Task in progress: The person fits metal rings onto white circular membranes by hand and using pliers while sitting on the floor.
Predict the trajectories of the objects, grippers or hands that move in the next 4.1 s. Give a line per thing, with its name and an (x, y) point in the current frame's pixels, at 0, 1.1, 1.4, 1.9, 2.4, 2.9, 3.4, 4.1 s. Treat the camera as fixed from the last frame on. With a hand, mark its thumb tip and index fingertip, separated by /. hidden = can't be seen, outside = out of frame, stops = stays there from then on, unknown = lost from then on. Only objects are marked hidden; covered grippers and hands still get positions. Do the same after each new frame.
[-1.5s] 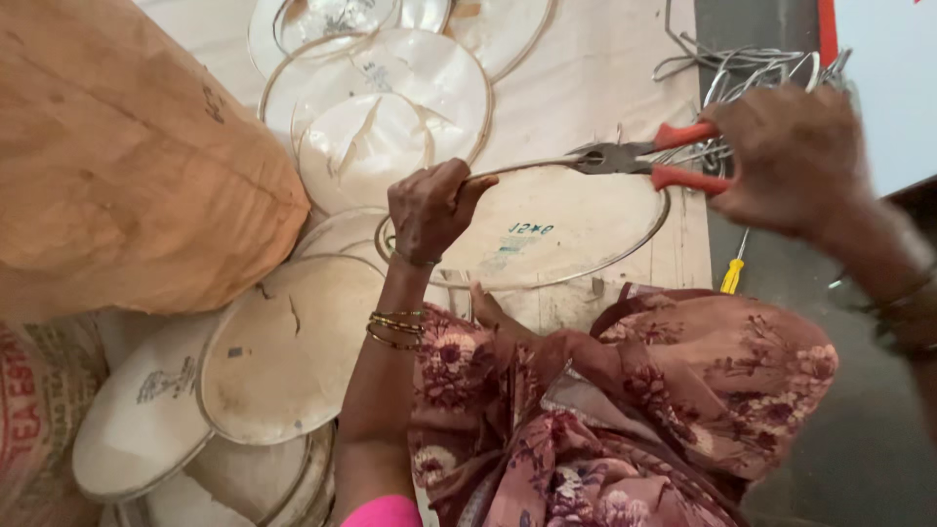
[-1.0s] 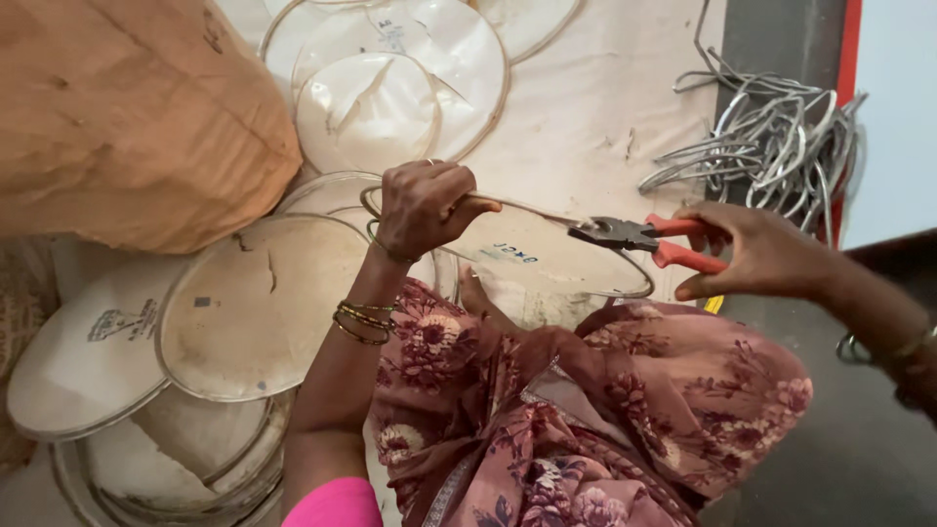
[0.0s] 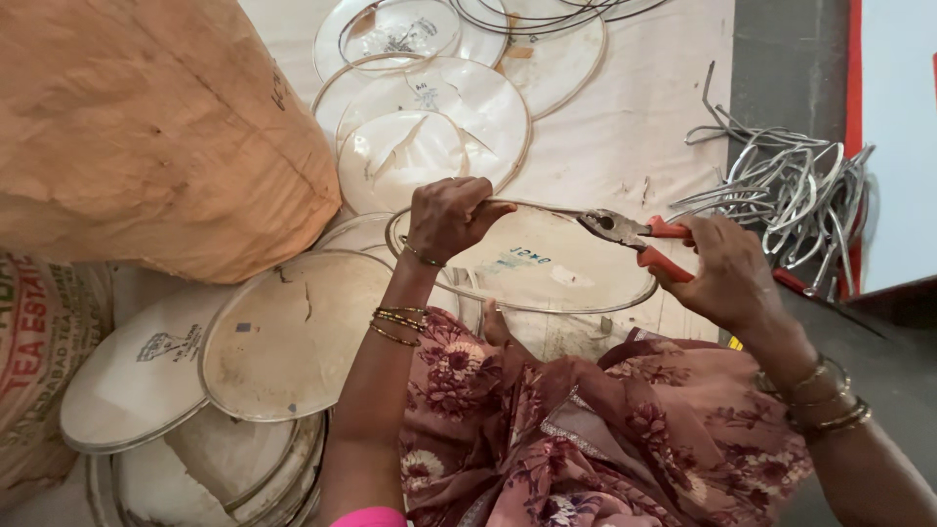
red-handled pliers: (638, 239) (720, 235) (705, 243) (618, 281) (556, 291) (557, 292) (546, 305) (573, 292)
white circular membrane with metal rim and blue print: (524, 258) (486, 231) (438, 123) (502, 156) (527, 143) (524, 163) (529, 157) (549, 149)
left hand: (517, 206)/(475, 209) (444, 174)/(419, 193) (366, 150)/(370, 169) (521, 255)/(500, 236) (545, 318)/(563, 299) (541, 296)/(537, 254) (529, 161)/(515, 144) (564, 141)/(557, 130)
right hand: (644, 271)/(677, 226) (716, 275)/(713, 277) (704, 291)/(701, 275) (630, 321)/(595, 276) (588, 336)/(543, 301) (581, 328)/(575, 330) (558, 349)/(518, 315) (584, 337)/(552, 315)

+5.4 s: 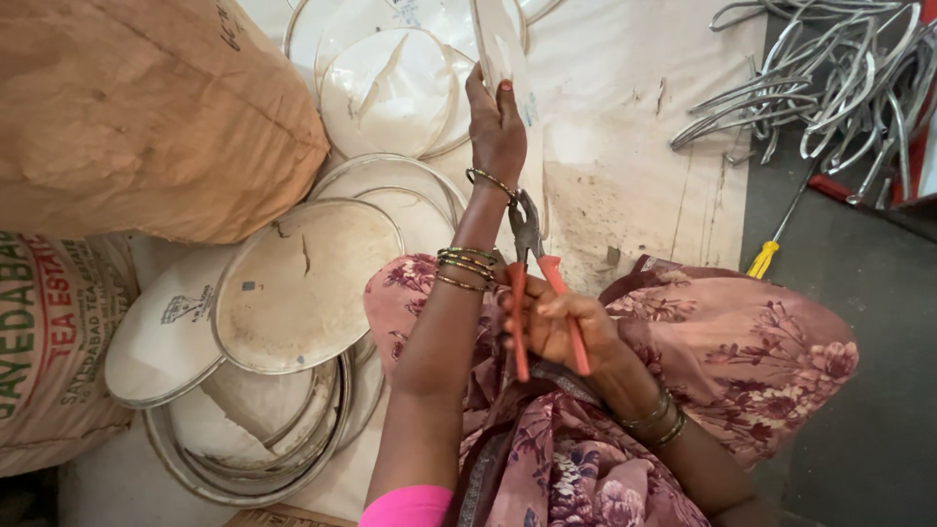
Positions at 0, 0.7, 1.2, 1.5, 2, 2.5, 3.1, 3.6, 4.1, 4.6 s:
red-handled pliers: (531, 259) (527, 292) (527, 287) (508, 284) (508, 271) (513, 266) (511, 281) (515, 266) (534, 243) (568, 310)
white circular membrane with metal rim and blue print: (509, 95) (478, 109) (481, 104) (469, 109) (469, 108) (477, 112) (471, 110) (479, 111) (507, 86) (480, 92)
left hand: (503, 81)/(482, 58) (436, 50)/(431, 41) (463, 95)/(439, 68) (445, 105)/(427, 80) (449, 110)/(430, 85) (456, 121)/(441, 102) (448, 116)/(433, 100) (466, 120)/(444, 103) (492, 61)/(469, 39) (426, 27)/(414, 24)
right hand: (547, 311)/(503, 274) (551, 341)/(510, 310) (554, 350)/(498, 302) (541, 344)/(491, 298) (536, 326)/(481, 280) (531, 290)/(488, 278) (531, 332)/(510, 303) (522, 312)/(487, 280) (542, 280)/(519, 272) (584, 357)/(556, 349)

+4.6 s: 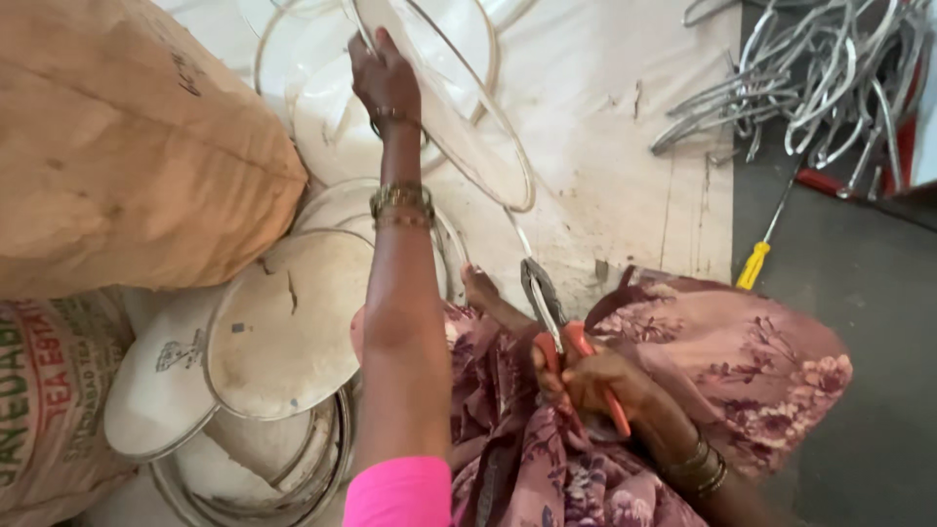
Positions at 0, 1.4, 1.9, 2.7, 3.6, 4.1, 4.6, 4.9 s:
red-handled pliers: (556, 325) (536, 275) (592, 310) (682, 292) (769, 184) (733, 200) (735, 197) (740, 190)
white circular membrane with metal rim and blue print: (447, 95) (468, 81) (458, 83) (440, 137) (477, 234) (509, 259) stops
left hand: (380, 33)/(368, 30) (416, 38)/(409, 34) (397, 14)/outside (503, 171)/(467, 151) (548, 201)/(498, 188) (535, 232)/(505, 212) stops
right hand: (577, 375)/(547, 367) (552, 328)/(525, 318) (618, 355)/(579, 344) (678, 351)/(688, 304) (745, 221)/(754, 176) (752, 245)/(754, 171) (747, 243)/(733, 183) (774, 230)/(750, 166)

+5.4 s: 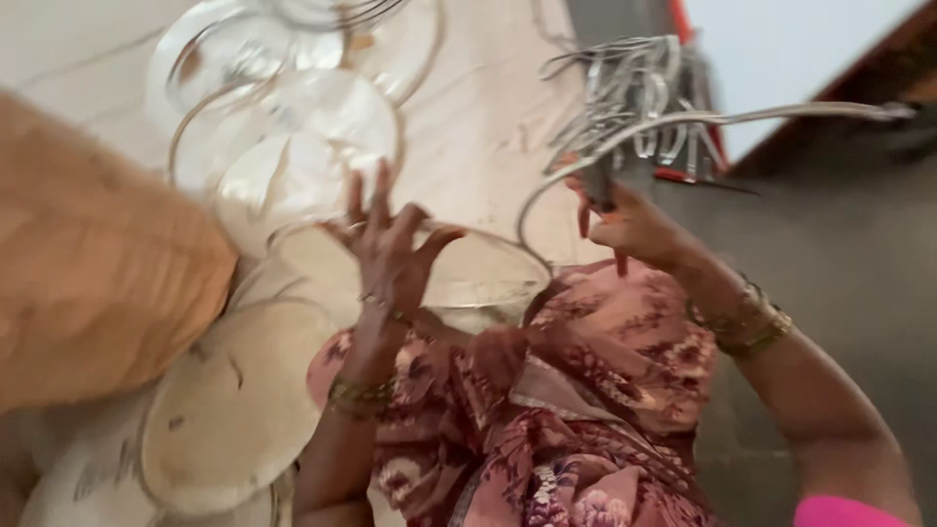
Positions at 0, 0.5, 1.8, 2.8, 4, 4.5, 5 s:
red-handled pliers: (599, 193) (569, 216) (607, 225) (619, 295) (438, 245) (425, 235) (443, 238)
white circular membrane with metal rim and blue print: (425, 266) (405, 265) (395, 257) (279, 353) (417, 149) (338, 126) (380, 105)
left hand: (464, 228)/(430, 227) (454, 228)/(418, 229) (443, 247)/(431, 222) (512, 317)/(415, 291) (394, 121)/(372, 125) (323, 136)/(316, 131) (322, 142)/(318, 127)
right hand: (600, 235)/(576, 170) (582, 239)/(545, 183) (611, 220)/(613, 220) (625, 314)/(622, 313) (443, 257)/(442, 245) (433, 249)/(436, 232) (432, 254)/(430, 243)

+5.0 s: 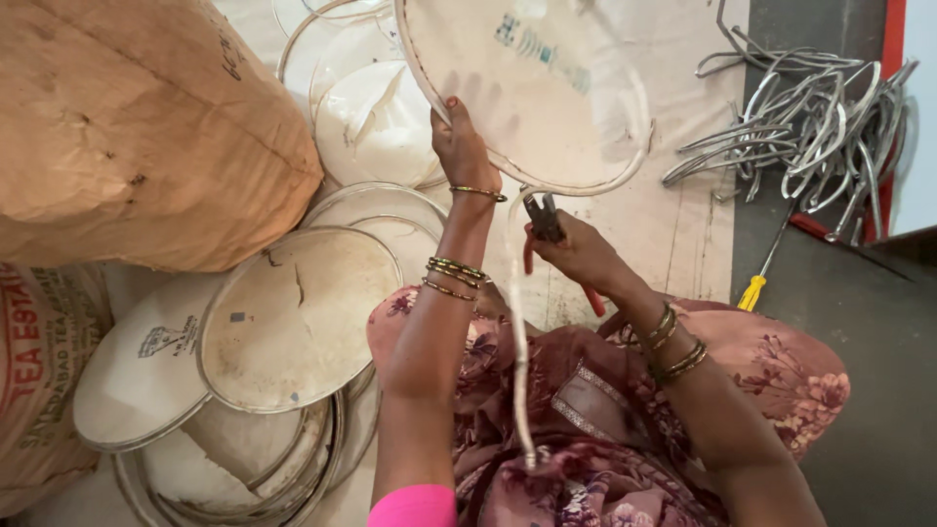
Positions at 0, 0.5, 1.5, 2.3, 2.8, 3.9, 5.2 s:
red-handled pliers: (549, 234) (536, 294) (497, 437) (502, 255) (510, 243) (523, 282) (568, 288)
white circular membrane with metal rim and blue print: (524, 73) (472, 55) (448, 65) (472, 73) (464, 78) (488, 121) (523, 93)
left hand: (453, 100)/(452, 82) (387, 106)/(385, 88) (359, 127)/(368, 109) (392, 104)/(389, 80) (405, 97)/(402, 74) (477, 143)/(473, 135) (493, 29)/(487, 33)
right hand: (534, 248)/(532, 235) (520, 316)/(515, 306) (517, 472)/(486, 448) (512, 283)/(507, 293) (512, 254)/(513, 276) (520, 315)/(522, 306) (564, 322)/(543, 303)

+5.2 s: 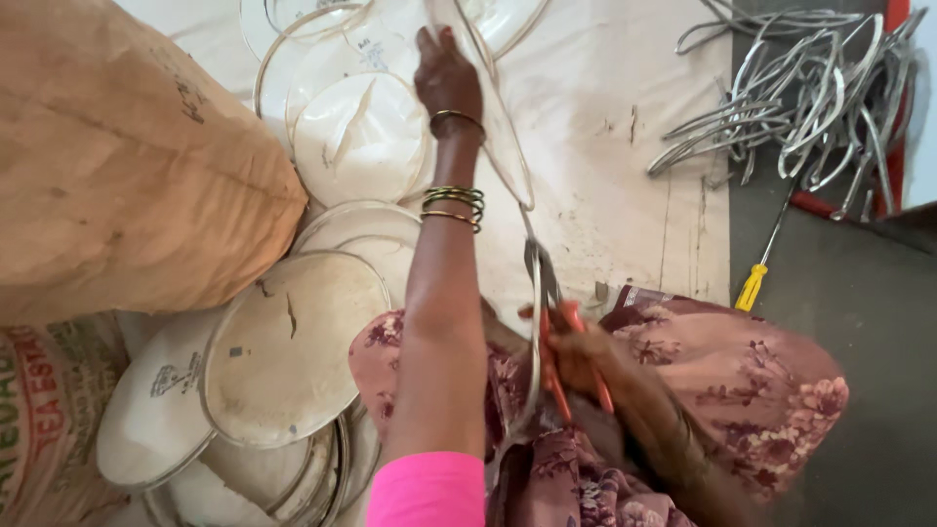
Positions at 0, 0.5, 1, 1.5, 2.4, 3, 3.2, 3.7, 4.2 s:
red-handled pliers: (549, 300) (523, 272) (480, 284) (484, 249) (496, 262) (558, 282) (564, 289) (574, 371) (526, 351)
white circular membrane with metal rim and blue print: (486, 95) (503, 61) (471, 68) (488, 76) (499, 86) (527, 96) (530, 93) (485, 146) (453, 153)
left hand: (445, 32)/(441, 37) (502, 46)/(491, 37) (429, 85)/(438, 67) (433, 105)/(445, 82) (459, 99)/(468, 95) (534, 98)/(520, 82) (531, 64)/(523, 62) (454, 42)/(454, 51) (439, 148)/(422, 120)
right hand: (547, 338)/(527, 316) (519, 314)/(513, 289) (501, 336)/(469, 298) (496, 296)/(478, 258) (503, 300)/(469, 248) (566, 306)/(538, 289) (574, 328)/(546, 304) (571, 422)/(556, 401) (551, 403)/(533, 357)

